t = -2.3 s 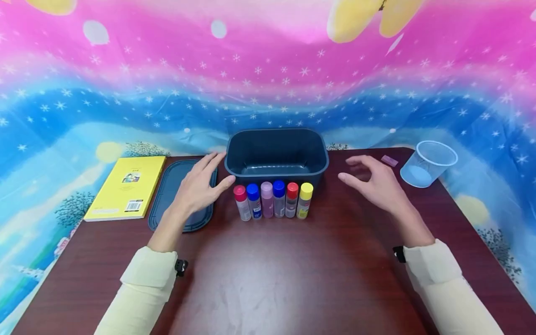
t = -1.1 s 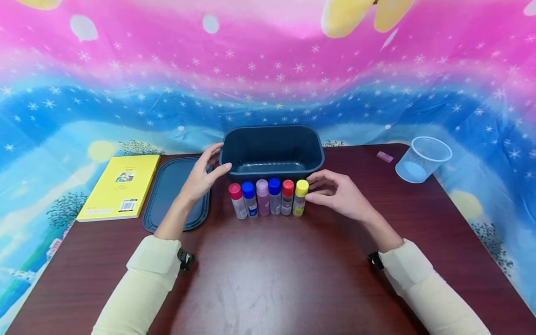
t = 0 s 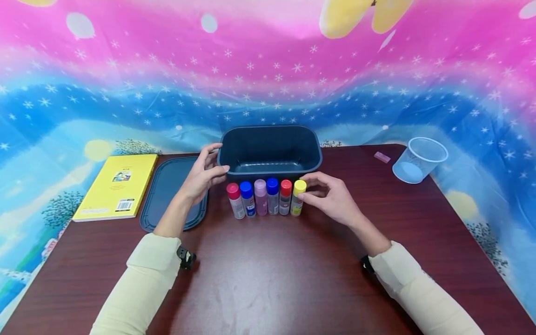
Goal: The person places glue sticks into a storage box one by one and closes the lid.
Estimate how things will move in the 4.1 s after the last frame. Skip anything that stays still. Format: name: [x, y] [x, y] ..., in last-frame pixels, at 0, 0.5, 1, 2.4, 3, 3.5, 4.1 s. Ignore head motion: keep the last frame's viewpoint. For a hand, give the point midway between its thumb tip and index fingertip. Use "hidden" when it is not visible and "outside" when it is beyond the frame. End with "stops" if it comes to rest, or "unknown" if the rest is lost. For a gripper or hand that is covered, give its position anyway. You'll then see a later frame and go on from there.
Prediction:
yellow-capped glue stick: [297, 198] [302, 195] [307, 187] [306, 142] [294, 139] [287, 145] [278, 146]
right hand: [302, 189] [307, 183] [319, 171] [323, 123] [306, 123] [293, 129] [283, 131]

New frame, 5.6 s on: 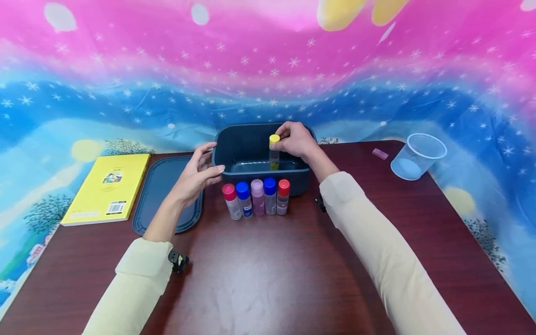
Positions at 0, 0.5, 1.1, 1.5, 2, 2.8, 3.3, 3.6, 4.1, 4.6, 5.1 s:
red-capped glue stick: [283, 197] [283, 197] [283, 197] [283, 197] [283, 197] [283, 197] [283, 197] [283, 198] [284, 198] [293, 180] [294, 172]
right hand: [277, 141] [276, 138] [279, 132] [283, 134] [287, 145] [288, 172] [285, 185] [285, 188] [286, 188] [296, 168] [303, 156]

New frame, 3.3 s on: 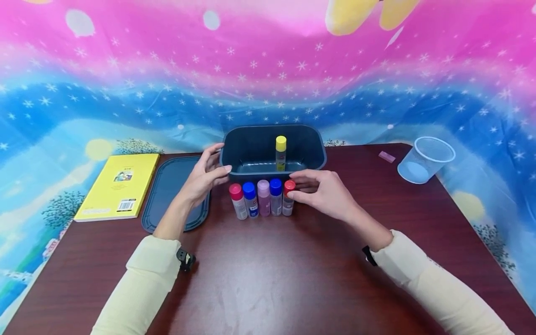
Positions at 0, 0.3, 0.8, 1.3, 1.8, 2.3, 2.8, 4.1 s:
red-capped glue stick: [288, 198] [289, 199] [290, 199] [299, 182] [301, 173] [305, 160] [303, 150] [293, 146]
right hand: [291, 186] [291, 190] [292, 189] [302, 169] [310, 158] [323, 145] [320, 137] [295, 130]

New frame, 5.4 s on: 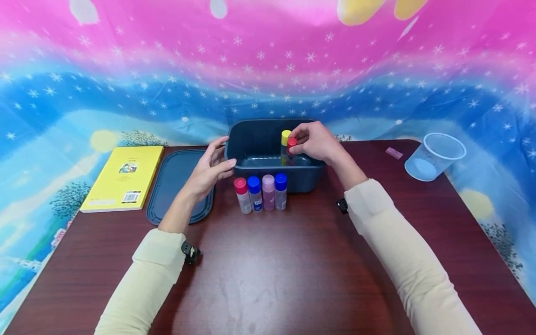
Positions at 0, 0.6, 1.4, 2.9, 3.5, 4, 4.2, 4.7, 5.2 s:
right hand: [292, 144] [293, 145] [294, 138] [287, 173] [288, 180] [283, 181] [283, 181] [286, 182] [293, 176]

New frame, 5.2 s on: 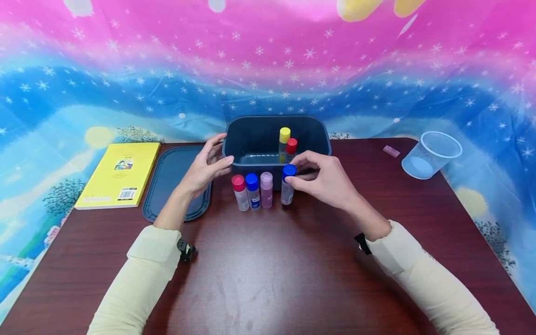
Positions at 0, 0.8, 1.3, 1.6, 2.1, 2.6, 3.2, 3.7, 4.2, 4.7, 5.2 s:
blue-capped clear glue stick: [288, 185] [296, 173] [301, 157] [301, 151] [301, 141] [300, 144] [297, 151] [296, 153] stops
right hand: [291, 174] [312, 158] [324, 140] [326, 133] [324, 126] [312, 131] [302, 140] [300, 147] stops

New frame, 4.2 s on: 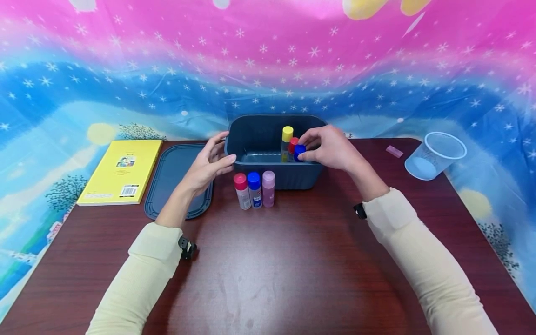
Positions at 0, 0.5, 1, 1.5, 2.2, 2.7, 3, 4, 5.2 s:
purple glue stick: [269, 188] [269, 188] [269, 188] [269, 188] [269, 188] [269, 188] [269, 188] [269, 190] [284, 167]
right hand: [301, 151] [301, 152] [302, 149] [305, 144] [289, 160] [282, 173] [274, 178] [269, 179] [294, 148]

